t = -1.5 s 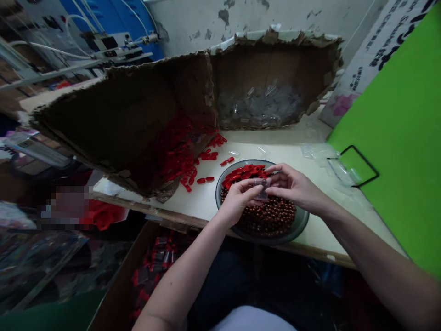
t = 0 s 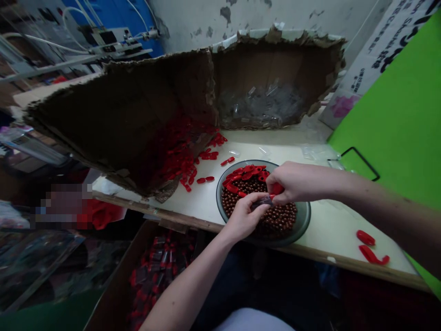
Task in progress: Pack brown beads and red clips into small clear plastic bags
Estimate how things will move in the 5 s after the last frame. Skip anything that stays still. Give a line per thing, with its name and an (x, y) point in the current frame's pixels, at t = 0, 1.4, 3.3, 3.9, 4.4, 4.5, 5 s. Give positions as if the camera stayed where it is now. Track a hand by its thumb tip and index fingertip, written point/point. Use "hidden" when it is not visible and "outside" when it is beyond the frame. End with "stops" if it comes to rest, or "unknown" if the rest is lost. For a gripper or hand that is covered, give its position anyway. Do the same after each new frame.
small clear plastic container: hidden hidden (316, 182) (281, 200) (275, 198) (274, 198) (268, 195)
left hand: (270, 205)/(273, 197) (263, 197)/(263, 197) (155, 231)/(148, 227) (253, 199)/(251, 198) (243, 202)/(250, 198) (243, 202)/(250, 199) (244, 197)/(255, 186)
right hand: (275, 199)/(276, 198) (263, 178)/(265, 185) (316, 184)/(318, 172) (283, 210)/(273, 196) (271, 199)/(267, 202) (262, 205)/(259, 208) (270, 201)/(263, 197)

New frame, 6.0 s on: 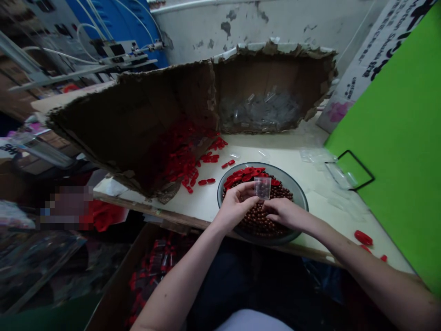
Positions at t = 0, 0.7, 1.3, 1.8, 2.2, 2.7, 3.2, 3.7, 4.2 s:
small clear plastic container: (263, 188) (266, 198) (262, 192) (264, 188) (239, 182) (247, 186) (251, 189) (256, 194) (258, 196)
left hand: (263, 199)/(262, 184) (265, 209)/(267, 196) (262, 201)/(260, 189) (267, 200)/(265, 186) (240, 188)/(237, 185) (251, 196)/(249, 183) (254, 192)/(252, 185) (260, 198)/(259, 192) (258, 195)/(259, 192)
right hand: (269, 215)/(265, 214) (269, 189)/(262, 186) (278, 185)/(272, 184) (274, 186)/(272, 185) (268, 184)/(266, 183) (267, 186)/(268, 187) (269, 185)/(263, 180) (269, 189)/(261, 184) (271, 194)/(258, 180)

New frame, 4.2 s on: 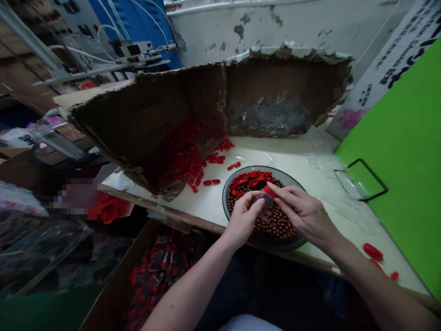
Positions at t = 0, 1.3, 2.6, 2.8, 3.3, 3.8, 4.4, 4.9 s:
small clear plastic container: (265, 200) (284, 228) hidden hidden hidden hidden hidden hidden
red plastic clip cap: (269, 191) (294, 225) hidden hidden hidden hidden hidden hidden
small clear plastic container: hidden hidden hidden (320, 185) (279, 196) (271, 208) (275, 195) (271, 191)
left hand: (266, 199)/(267, 196) (289, 211)/(284, 229) unknown
right hand: (280, 200)/(266, 184) (294, 173)/(268, 172) (309, 192)/(308, 188) (313, 186)/(314, 180) (282, 196)/(277, 195) (272, 213)/(262, 213) (277, 204)/(274, 191) (272, 192)/(266, 189)

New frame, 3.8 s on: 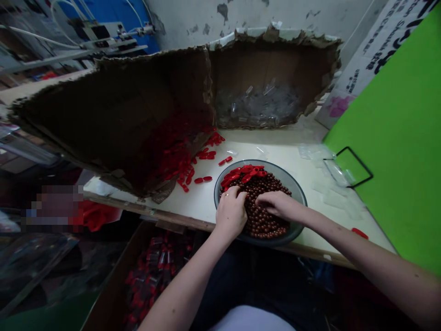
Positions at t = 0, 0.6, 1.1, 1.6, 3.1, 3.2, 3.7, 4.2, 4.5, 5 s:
small clear plastic container: (265, 203) (268, 191) (264, 188) (262, 205) (243, 192) (249, 196) (260, 200) (268, 205) (265, 202) (263, 200)
red plastic clip cap: hidden hidden hidden hidden (260, 193) (265, 199) (275, 200) (278, 197) (274, 192) (276, 188)
left hand: (240, 202)/(248, 194) (269, 203)/(269, 184) (272, 203)/(266, 180) (263, 217)/(267, 195) (248, 195)/(248, 188) (253, 199)/(254, 191) (265, 205)/(268, 197) (276, 209)/(278, 202) (272, 205)/(273, 201) (270, 203)/(273, 197)
right hand: (265, 208)/(256, 209) (270, 201)/(266, 187) (264, 187)/(258, 185) (273, 209)/(268, 202) (270, 193)/(261, 190) (275, 196)/(265, 195) (280, 194)/(269, 193) (275, 192)/(265, 187) (274, 197)/(271, 185) (274, 198)/(270, 185)

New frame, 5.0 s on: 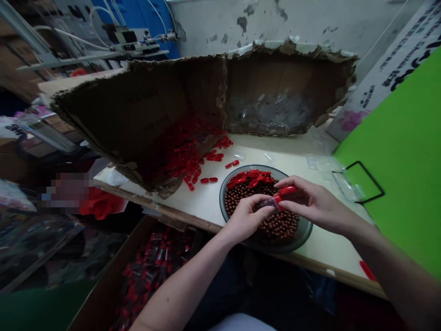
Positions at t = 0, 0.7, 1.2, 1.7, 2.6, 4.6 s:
small clear plastic container: (269, 204) (266, 208) (271, 219) (272, 219) hidden hidden
red plastic clip cap: (283, 193) (282, 198) (280, 208) (279, 213) (294, 218) hidden
left hand: (276, 208)/(279, 202) (272, 210)/(276, 207) (279, 214)/(275, 214) (270, 195)/(269, 217) (289, 230)/(292, 202) (148, 249)/(140, 250)
right hand: (280, 203)/(277, 190) (276, 205)/(272, 195) (269, 188)/(270, 201) (275, 188)/(250, 191) (311, 197)/(275, 182) (286, 205)/(286, 196)

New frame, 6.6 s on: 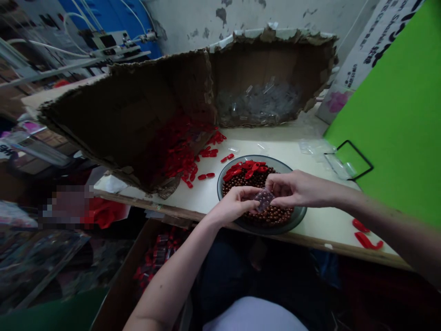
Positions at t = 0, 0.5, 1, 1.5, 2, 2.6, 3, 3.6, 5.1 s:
small clear plastic container: (264, 199) (259, 192) (254, 183) (245, 172) (245, 172) (256, 182) (256, 187) (263, 194) hidden
red plastic clip cap: hidden hidden hidden hidden (261, 166) (261, 173) (260, 179) (273, 187) hidden
left hand: (263, 205)/(269, 193) (258, 200)/(262, 187) (254, 191)/(256, 178) (247, 174)/(246, 171) (243, 174)/(246, 167) (257, 180)/(260, 178) (258, 183)/(261, 181) (265, 186)/(266, 190) unknown
right hand: (273, 202)/(273, 198) (267, 198)/(267, 193) (273, 186)/(273, 184) (267, 169)/(266, 169) (259, 169)/(258, 167) (261, 176)/(261, 174) (262, 182)/(262, 180) (269, 158)/(263, 164) (296, 159)/(297, 158)

